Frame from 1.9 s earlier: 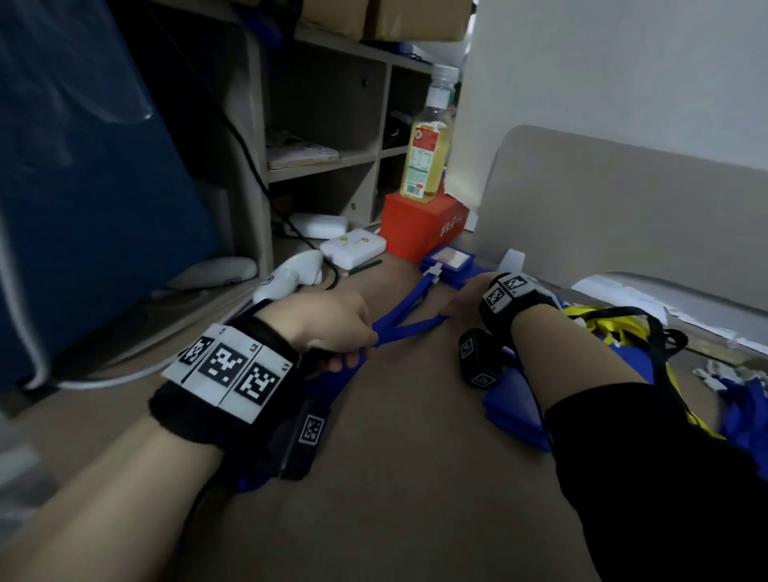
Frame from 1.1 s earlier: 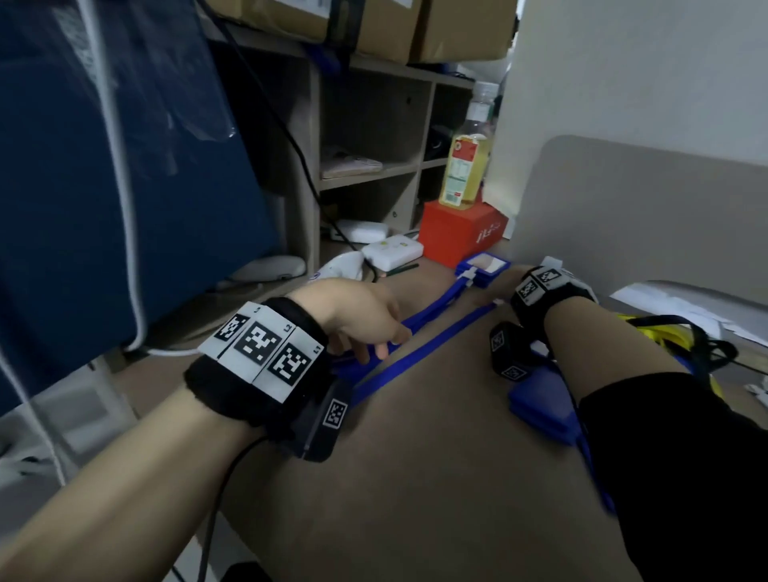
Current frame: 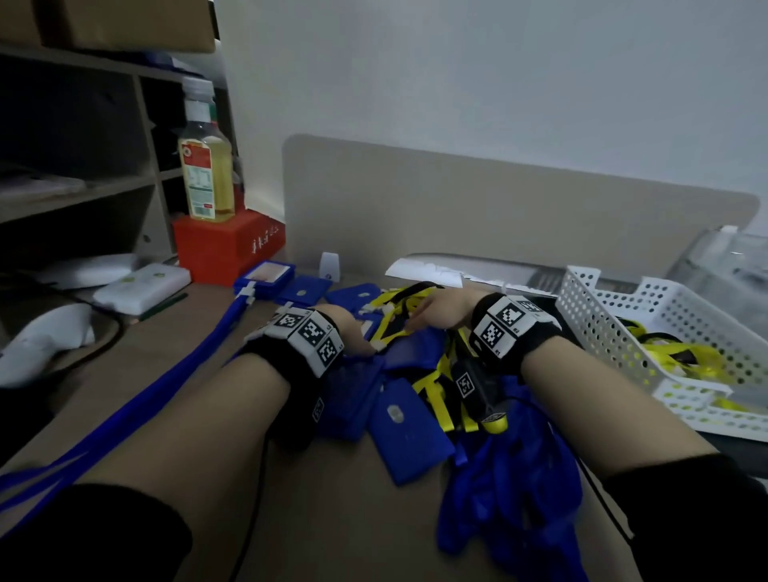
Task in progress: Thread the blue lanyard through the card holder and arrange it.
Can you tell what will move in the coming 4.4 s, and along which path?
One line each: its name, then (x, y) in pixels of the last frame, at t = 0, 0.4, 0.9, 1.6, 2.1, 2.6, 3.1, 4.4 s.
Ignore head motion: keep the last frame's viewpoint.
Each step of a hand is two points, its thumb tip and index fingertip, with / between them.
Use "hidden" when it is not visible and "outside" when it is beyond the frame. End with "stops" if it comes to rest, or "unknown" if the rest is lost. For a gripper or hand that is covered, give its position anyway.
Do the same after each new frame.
blue card holder: (356, 296) (383, 309) (403, 261) (382, 334) (400, 346) (399, 335) (426, 289) (452, 223)
yellow lanyard: (396, 312) (416, 313) (417, 329) (460, 404) (467, 408) (467, 405) (465, 336) (445, 326)
left hand: (382, 342)/(347, 332) (398, 341)/(371, 328) (378, 290)/(376, 299) (400, 325)/(387, 333) (416, 341)/(413, 339) (419, 331)/(401, 332) (431, 276)/(434, 289) (429, 213)/(454, 222)
right hand: (404, 326)/(409, 324) (429, 321)/(434, 321) (432, 271)/(427, 269) (430, 300)/(433, 324) (440, 301)/(446, 327) (440, 299)/(452, 321) (488, 261)/(482, 255) (452, 331)/(457, 274)

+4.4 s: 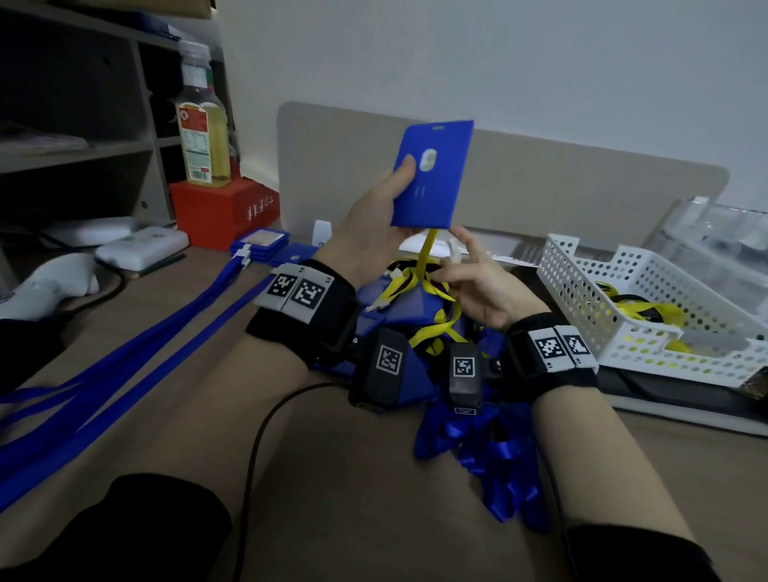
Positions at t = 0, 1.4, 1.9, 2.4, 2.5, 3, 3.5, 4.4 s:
blue card holder: (432, 174) (426, 196) (509, 234) (508, 236) (507, 239) (471, 241) (434, 238) (430, 277)
yellow lanyard: (422, 262) (455, 260) (591, 231) (639, 304) (647, 310) stops
left hand: (410, 161)/(433, 171) (417, 187)/(428, 198) (499, 220)/(506, 235) (497, 222)/(503, 238) (493, 227)/(502, 239) (457, 233)/(464, 236) (421, 232)/(429, 229) (426, 253)/(438, 258)
right hand: (433, 281)/(440, 232) (476, 236)/(474, 254) (588, 229)/(583, 231) (637, 282)/(663, 267) (631, 266)/(644, 264) (526, 255)/(530, 251) (475, 277)/(480, 275) (459, 221)/(449, 223)

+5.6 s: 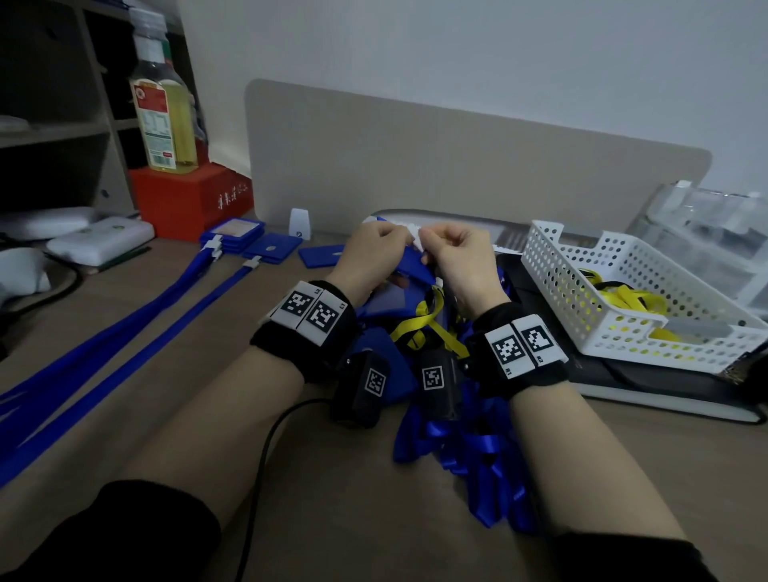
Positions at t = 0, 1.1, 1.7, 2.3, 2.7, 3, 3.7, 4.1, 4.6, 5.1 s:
blue card holder: (408, 262) (410, 280) (394, 230) (403, 225) (416, 225) (413, 248) (428, 240) (426, 238) (424, 242) (419, 235)
blue lanyard: (462, 330) (455, 327) (449, 312) (444, 309) (446, 311) (455, 302) (454, 299) stops
left hand: (406, 232)/(415, 246) (399, 240)/(399, 260) (398, 239)/(397, 253) (404, 243)/(408, 248) (413, 245)/(418, 249) (412, 259)/(425, 188) (408, 238)/(423, 225) (406, 237)/(427, 221) (402, 228)/(425, 221) (399, 223)/(423, 210)
right hand: (424, 236)/(416, 242) (408, 259)/(407, 249) (402, 239)/(403, 245) (416, 247)/(421, 259) (419, 253)/(426, 263) (453, 237)/(457, 245) (454, 234)/(465, 238) (452, 235)/(462, 236) (451, 242)/(461, 243) (449, 235)/(462, 242)

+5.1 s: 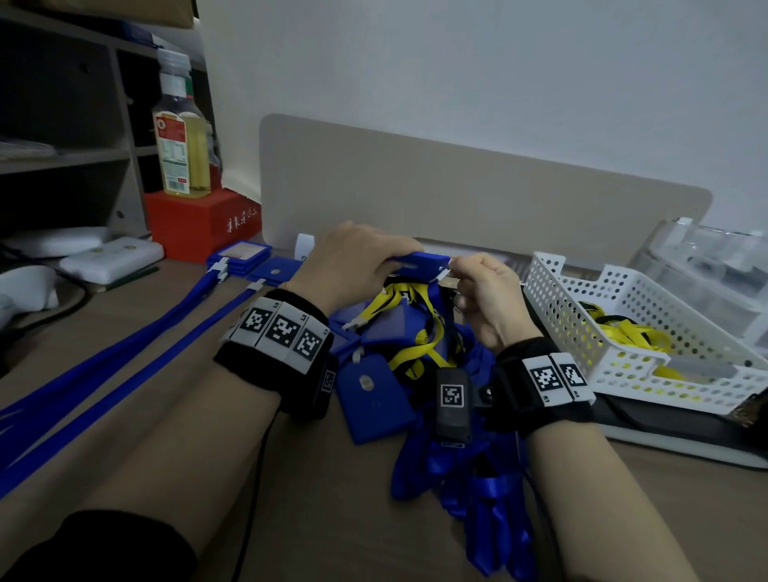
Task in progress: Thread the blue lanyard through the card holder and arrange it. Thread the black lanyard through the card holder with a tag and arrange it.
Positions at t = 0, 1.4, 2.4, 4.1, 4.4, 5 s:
blue card holder: (420, 264) (432, 219) (471, 237) (269, 260) (260, 267) (255, 267)
blue lanyard: (451, 326) (441, 326) (410, 330) (105, 340) (77, 370) (68, 391)
left hand: (400, 252)/(424, 240) (381, 208)/(374, 189) (420, 238)/(444, 252) (90, 339)/(102, 371) (35, 373)/(55, 411) outside/(18, 423)
right hand: (449, 265)/(462, 272) (438, 249)/(435, 253) (459, 258)/(462, 262) (271, 270)/(276, 265) (267, 274)/(272, 275) (282, 288)/(284, 285)

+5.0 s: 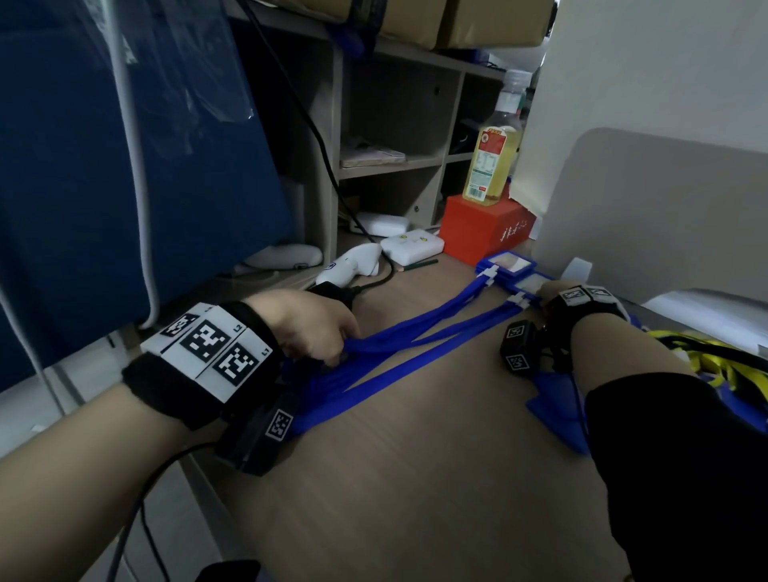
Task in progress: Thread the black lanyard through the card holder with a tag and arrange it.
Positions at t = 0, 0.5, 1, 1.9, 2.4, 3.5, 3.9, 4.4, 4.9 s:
blue card holder: (532, 284) (533, 285) (539, 289) (556, 293) stops
blue lanyard: (384, 347) (378, 353) (431, 337) (432, 344) stops
blue card holder with tag: (558, 414) (558, 414) (558, 414) (654, 510) (683, 503) (759, 325) (744, 329) outside outside
black lanyard: (714, 350) (714, 350) (714, 350) outside outside outside outside outside outside
left hand: (333, 358)/(357, 358) (308, 373)/(316, 347) (426, 330)/(414, 334) (728, 555)/(726, 482) (658, 525)/(722, 469) (717, 307)/(724, 312) outside/(755, 325) outside outside
right hand: (545, 311)/(548, 308) (543, 314)/(550, 312) (540, 283)/(541, 272) outside (753, 418)/(743, 424) outside outside outside outside

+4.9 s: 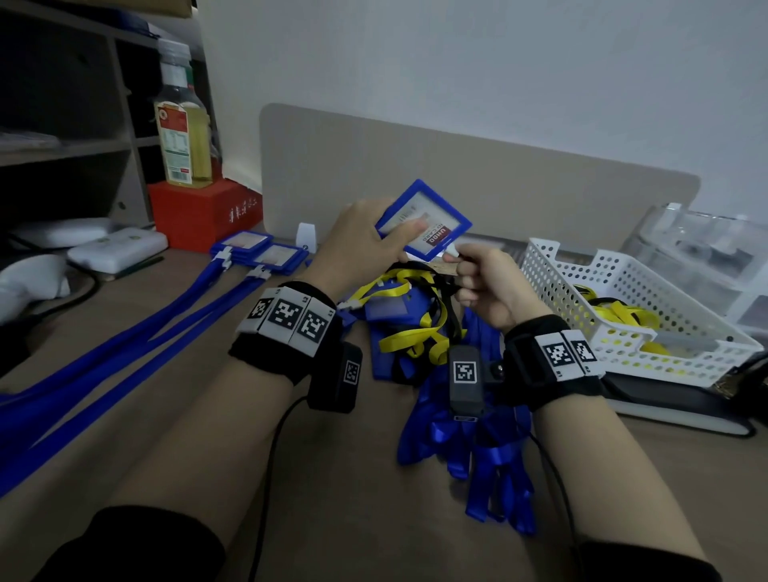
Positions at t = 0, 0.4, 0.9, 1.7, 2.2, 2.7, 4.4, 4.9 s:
blue card holder with tag: (424, 221) (425, 217) (445, 229) (415, 189) (401, 224) (398, 198) (457, 220) (485, 223)
black lanyard: (446, 300) (442, 293) (446, 300) (414, 316) (420, 291) (405, 247) (609, 272) (604, 302)
left hand: (420, 218)/(412, 235) (400, 201)/(419, 215) (417, 204)/(439, 240) (380, 178)/(405, 195) (380, 216)/(427, 258) (372, 188)/(400, 216) (437, 206)/(458, 228) (473, 217)/(486, 231)
right hand: (456, 247)/(443, 256) (472, 227)/(471, 223) (494, 216)/(479, 216) (425, 249)/(391, 263) (462, 218)/(464, 225) (455, 248)/(448, 250) (612, 244)/(615, 241) (598, 244)/(608, 241)

